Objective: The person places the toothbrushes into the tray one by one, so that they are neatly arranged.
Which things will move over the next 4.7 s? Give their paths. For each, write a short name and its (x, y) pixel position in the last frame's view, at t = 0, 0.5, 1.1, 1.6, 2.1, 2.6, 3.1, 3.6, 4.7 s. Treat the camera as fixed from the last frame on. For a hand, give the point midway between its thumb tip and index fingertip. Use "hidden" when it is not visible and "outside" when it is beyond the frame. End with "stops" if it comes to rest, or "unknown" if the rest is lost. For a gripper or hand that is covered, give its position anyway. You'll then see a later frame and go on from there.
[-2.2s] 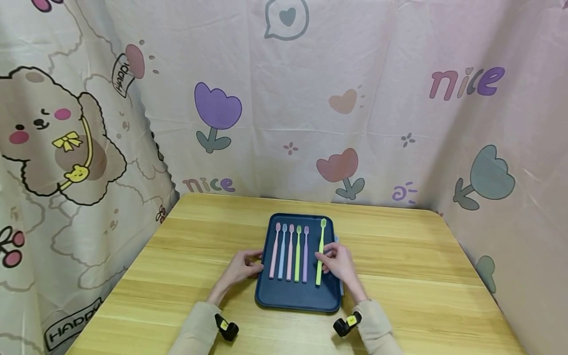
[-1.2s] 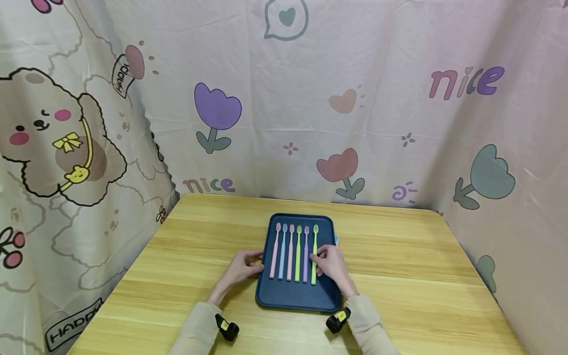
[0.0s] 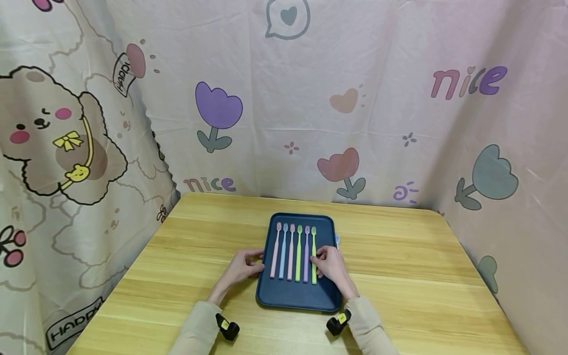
right hand: (308, 259) (308, 259) (308, 259) (308, 259) (308, 258) (329, 256) (339, 267) stops

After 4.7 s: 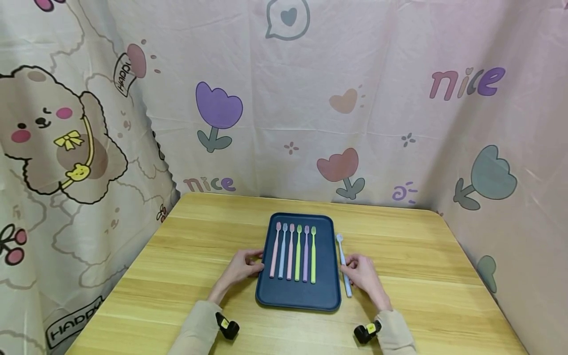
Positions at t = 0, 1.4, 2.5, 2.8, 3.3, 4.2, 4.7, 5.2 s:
light blue toothbrush: (343, 265) (332, 257) (324, 259) (321, 258) (322, 256) (322, 256) (322, 256) hidden
right hand: (339, 269) (327, 260) (317, 264) stops

